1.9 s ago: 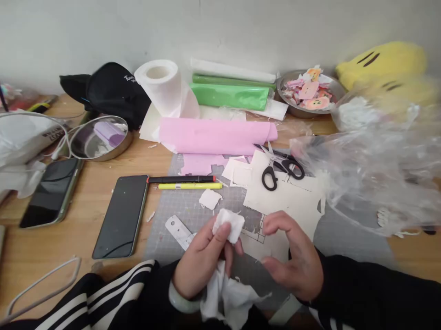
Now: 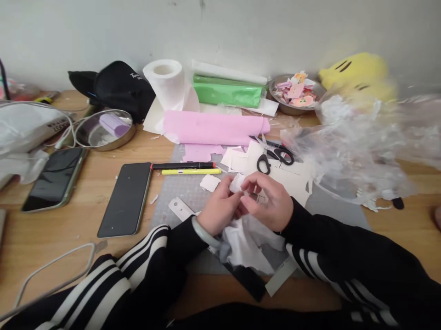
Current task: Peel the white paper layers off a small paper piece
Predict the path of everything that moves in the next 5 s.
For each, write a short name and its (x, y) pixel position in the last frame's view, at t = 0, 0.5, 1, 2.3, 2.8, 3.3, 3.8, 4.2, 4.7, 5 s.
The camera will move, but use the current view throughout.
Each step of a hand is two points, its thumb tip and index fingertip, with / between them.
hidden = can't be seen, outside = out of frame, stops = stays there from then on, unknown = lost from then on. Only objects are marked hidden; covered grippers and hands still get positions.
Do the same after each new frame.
crumpled white tissue: (247, 240) (253, 220) (240, 224) (229, 222) (230, 223) (230, 225) (226, 220) (230, 223) (230, 222) (227, 225)
small white layered paper square: (238, 183) (236, 183) (247, 186) stops
left hand: (248, 193)/(244, 186) (246, 193)/(238, 180) (231, 206)/(220, 198) (248, 196)/(243, 205) (247, 192)/(243, 206) (246, 191)/(242, 206) (241, 186)/(238, 202) (245, 192)/(240, 207) (245, 191)/(242, 205) (247, 195)/(244, 209)
right hand: (245, 199)/(244, 193) (250, 192)/(253, 198) (244, 212)/(253, 214) (236, 216)/(242, 215) (238, 216)/(244, 218) (241, 212)/(245, 221) (248, 203)/(249, 215) (244, 205)/(248, 215) (247, 199)/(246, 211) (246, 207)/(250, 218)

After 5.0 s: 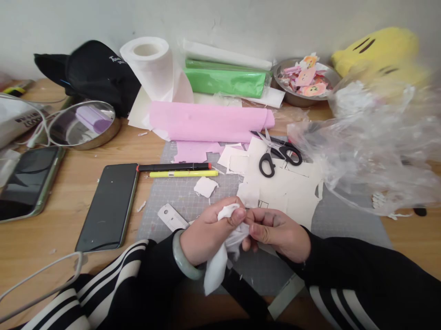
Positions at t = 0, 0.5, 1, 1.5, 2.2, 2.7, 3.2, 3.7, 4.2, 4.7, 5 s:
crumpled white tissue: (223, 247) (222, 243) (219, 246) (226, 246) (223, 247) (221, 241) (220, 239) (221, 240) (221, 254) (223, 250) (222, 248)
left hand: (248, 210)/(244, 225) (240, 203)/(238, 220) (242, 205)/(239, 222) (249, 209)/(244, 224) (249, 209)/(246, 225) (241, 199)/(234, 213) (238, 197)/(234, 212) (240, 198)/(239, 214) (256, 222)/(247, 230) (255, 222)/(250, 216) (251, 216)/(246, 216)
right hand: (248, 227)/(252, 235) (251, 226)/(251, 225) (257, 226)/(257, 236) (245, 224)/(248, 230) (247, 225)/(252, 232) (257, 201)/(259, 221) (255, 198)/(257, 213) (250, 207)/(248, 221) (253, 209)/(252, 220) (250, 212)/(252, 223) (256, 194)/(253, 216)

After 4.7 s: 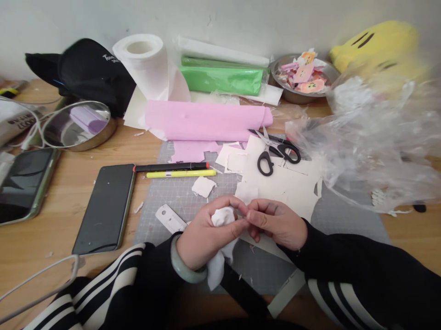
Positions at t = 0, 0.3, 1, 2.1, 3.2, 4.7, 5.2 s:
left hand: (253, 222)/(248, 216) (249, 216)/(244, 216) (252, 220)/(244, 210) (248, 210)/(242, 216) (248, 216)/(244, 217) stops
right hand: (248, 212)/(250, 223) (253, 193)/(251, 215) (246, 215)/(249, 217) stops

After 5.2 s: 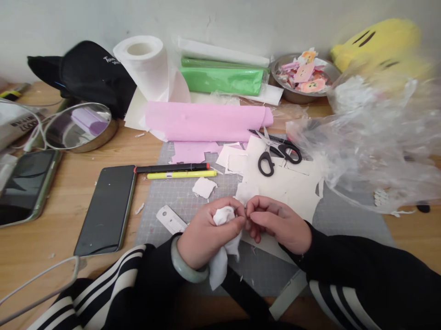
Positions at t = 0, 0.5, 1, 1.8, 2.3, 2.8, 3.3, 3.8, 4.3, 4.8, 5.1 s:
crumpled white tissue: (223, 251) (223, 249) (221, 249) (224, 251) (224, 251) (224, 251) (224, 251) (224, 252) (224, 251) (223, 225) (224, 225)

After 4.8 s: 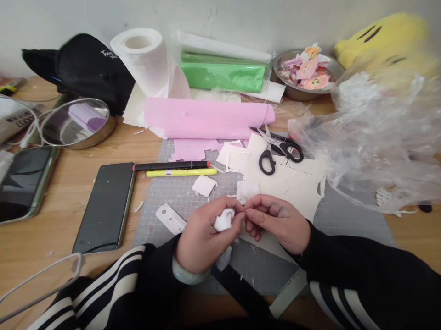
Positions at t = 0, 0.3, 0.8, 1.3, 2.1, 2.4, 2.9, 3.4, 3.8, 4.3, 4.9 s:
crumpled white tissue: (224, 224) (224, 224) (224, 224) (224, 224) (224, 223) (220, 248) (215, 249) (220, 248) (223, 248) (217, 252) (222, 247)
left hand: (241, 216)/(242, 217) (243, 218)/(244, 211) (242, 217)/(243, 216) (244, 218)/(246, 214) (246, 217)/(243, 217) (250, 222)/(242, 223) (247, 217)/(242, 220) (249, 213)/(243, 213) (249, 215)/(241, 217) (252, 219)/(243, 222) (251, 213)/(243, 215)
right hand: (245, 212)/(244, 214) (246, 211)/(244, 212) (246, 212)/(244, 213) (246, 212)/(245, 214) (250, 214)/(244, 214) (247, 216)/(245, 219) (246, 217)/(248, 220) (246, 211)/(247, 213) (246, 213)/(244, 214) (245, 214)/(248, 220) (253, 203)/(247, 214)

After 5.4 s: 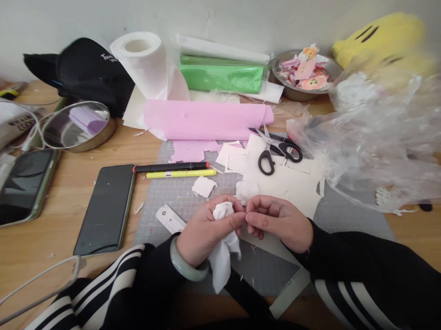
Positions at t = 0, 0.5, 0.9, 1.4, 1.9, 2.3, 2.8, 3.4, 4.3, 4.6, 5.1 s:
crumpled white tissue: (223, 248) (225, 251) (223, 248) (223, 248) (221, 248) (220, 248) (220, 248) (220, 248) (225, 250) (220, 242) (226, 216)
tiny white paper scrap: (246, 215) (249, 217) (248, 213) (247, 214) (249, 213) (248, 214) (246, 213) (249, 211) (259, 209) (263, 209) hidden
left hand: (251, 214)/(242, 215) (253, 219)/(245, 222) (250, 214)/(242, 218) (251, 216)/(243, 217) (248, 216)/(243, 212) (247, 214)/(245, 209) (247, 214)/(242, 209) (244, 211)/(247, 209) (231, 201)/(246, 198) (224, 191)/(241, 196) (236, 212)/(236, 197)
right hand: (244, 215)/(248, 219) (247, 217)/(253, 229) (250, 212)/(252, 227) (245, 214)/(249, 223) (246, 215)/(257, 219) (248, 219)/(250, 217) (246, 213)/(247, 212) (248, 208)/(249, 218) (240, 226)/(242, 226) (259, 195)/(257, 211) (252, 200)/(255, 205)

